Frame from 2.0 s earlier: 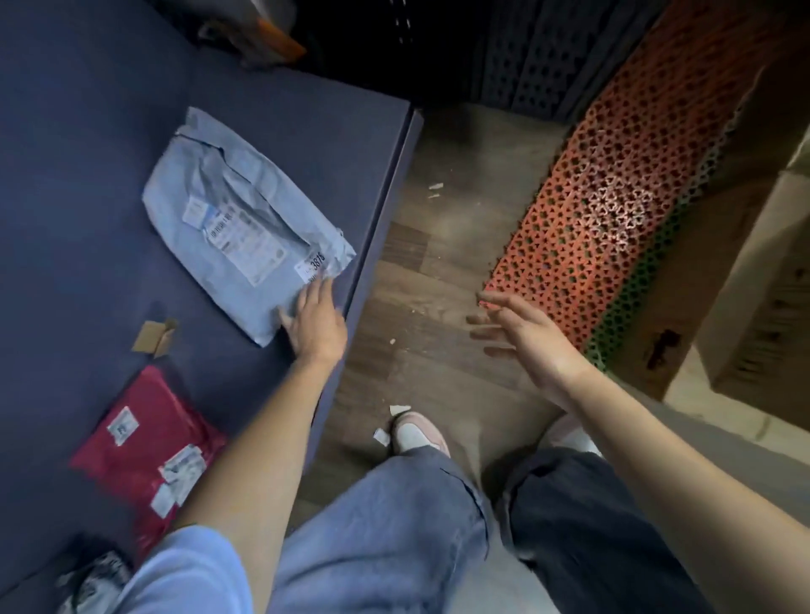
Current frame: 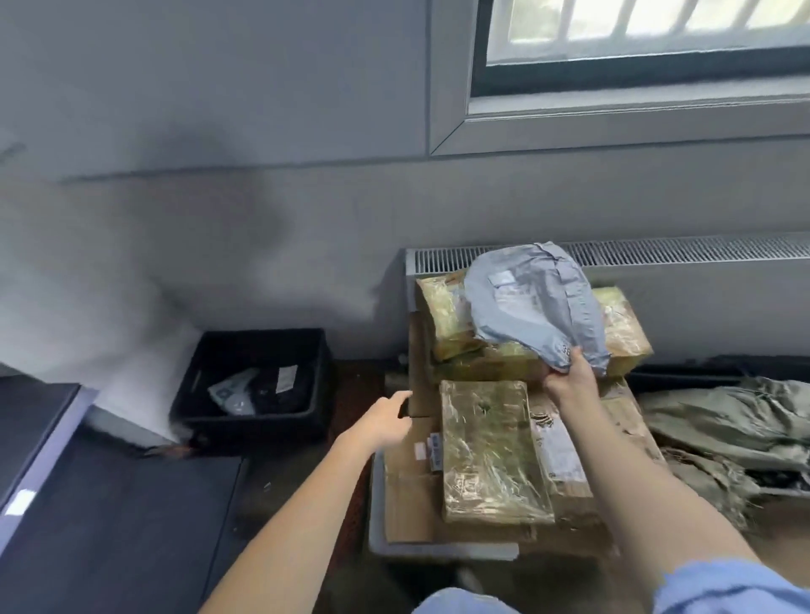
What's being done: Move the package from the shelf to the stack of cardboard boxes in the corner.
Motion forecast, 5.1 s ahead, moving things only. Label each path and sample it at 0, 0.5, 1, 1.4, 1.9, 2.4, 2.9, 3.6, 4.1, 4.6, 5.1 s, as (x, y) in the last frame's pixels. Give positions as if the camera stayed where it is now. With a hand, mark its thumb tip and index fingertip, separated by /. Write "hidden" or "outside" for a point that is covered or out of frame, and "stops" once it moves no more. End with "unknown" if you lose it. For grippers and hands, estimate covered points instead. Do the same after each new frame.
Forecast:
light blue mailer bag: (534, 304) (548, 327) (562, 339) stops
left hand: (409, 413)/(411, 384) (438, 450)/(429, 408) (375, 503)/(364, 471) outside unknown
right hand: (571, 339)/(563, 333) (573, 372)/(571, 374) (474, 381)/(491, 361) outside unknown

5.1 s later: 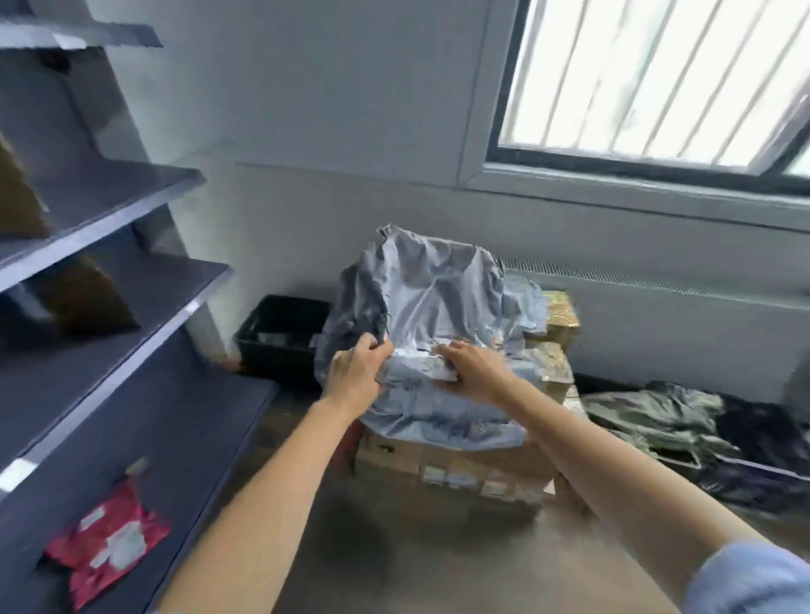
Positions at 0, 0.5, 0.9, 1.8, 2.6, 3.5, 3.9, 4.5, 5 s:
large crumpled silver-grey plastic package: (427, 335) (491, 281) (548, 263) (531, 271) hidden hidden hidden hidden hidden
left hand: (367, 372)/(387, 343) (400, 316)/(417, 287) (454, 286)/(462, 278) (457, 318)/(456, 316) outside unknown
right hand: (434, 379)/(434, 354) (497, 313)/(492, 312) (549, 283)/(541, 282) (525, 285)/(524, 265) outside unknown

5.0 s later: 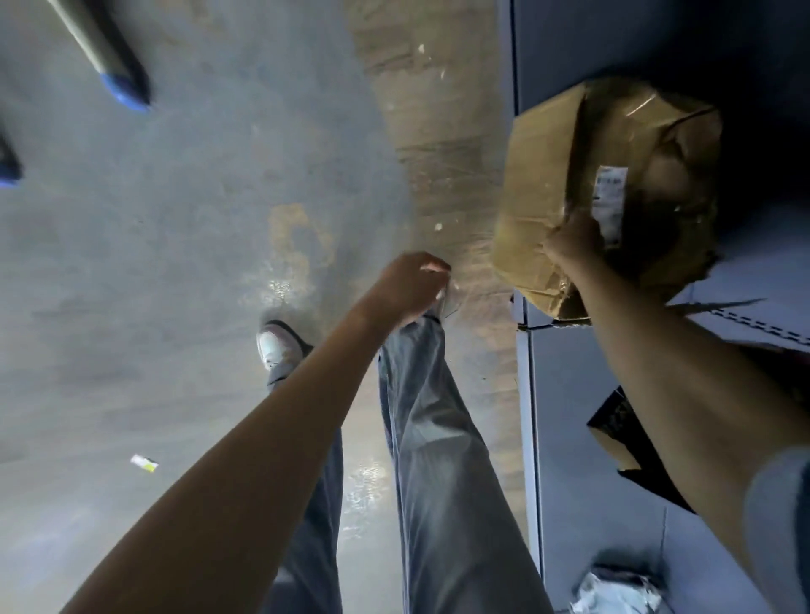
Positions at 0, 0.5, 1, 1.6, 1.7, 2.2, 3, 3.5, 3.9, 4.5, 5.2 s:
crushed brown cardboard box: (605, 200) (321, 318) outside outside outside outside outside outside outside outside outside
left hand: (438, 274)/(448, 269) (95, 379)/(226, 153) unknown
right hand: (555, 234)/(563, 223) (399, 430)/(395, 482) outside outside outside outside outside outside outside outside outside

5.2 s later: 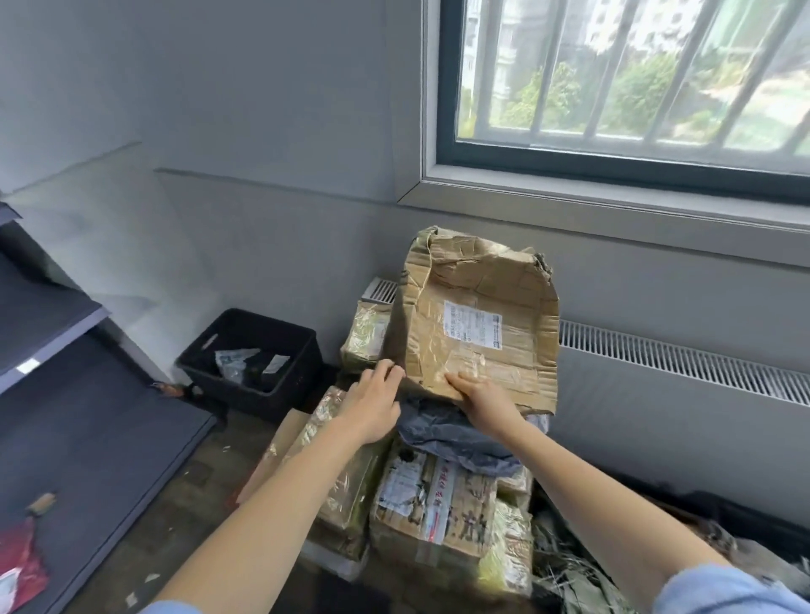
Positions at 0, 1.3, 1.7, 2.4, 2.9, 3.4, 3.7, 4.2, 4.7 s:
crushed brown cardboard box: (478, 324) hidden hidden hidden hidden hidden hidden (424, 334) (424, 334)
red mailer bag: (18, 570) (18, 570) (18, 570) (18, 570) outside outside outside (136, 385) (445, 232)
left hand: (398, 396)/(400, 368) outside outside outside outside outside outside (75, 381)/(87, 332) (271, 381)/(298, 347)
right hand: (463, 397)/(444, 368) outside outside outside outside outside outside (188, 389)/(200, 387) (449, 307)/(465, 288)

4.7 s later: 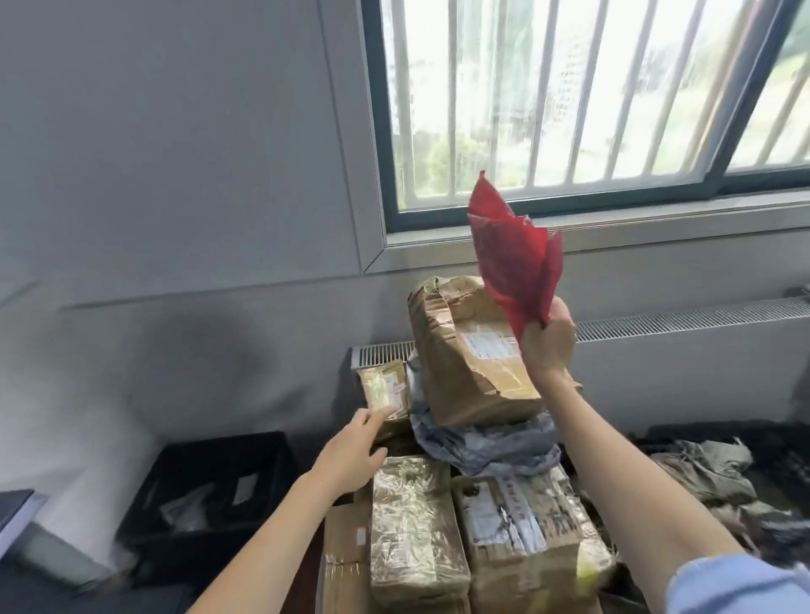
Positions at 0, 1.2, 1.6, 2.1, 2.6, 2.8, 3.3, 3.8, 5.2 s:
red mailer bag: (515, 260) (518, 361) stops
small white mailer bag: outside outside outside outside outside outside outside hidden (418, 492)
left hand: (388, 442)/(398, 401) (194, 606)/(203, 574) unknown
right hand: (531, 313)/(528, 299) (259, 494)/(226, 498) outside unknown

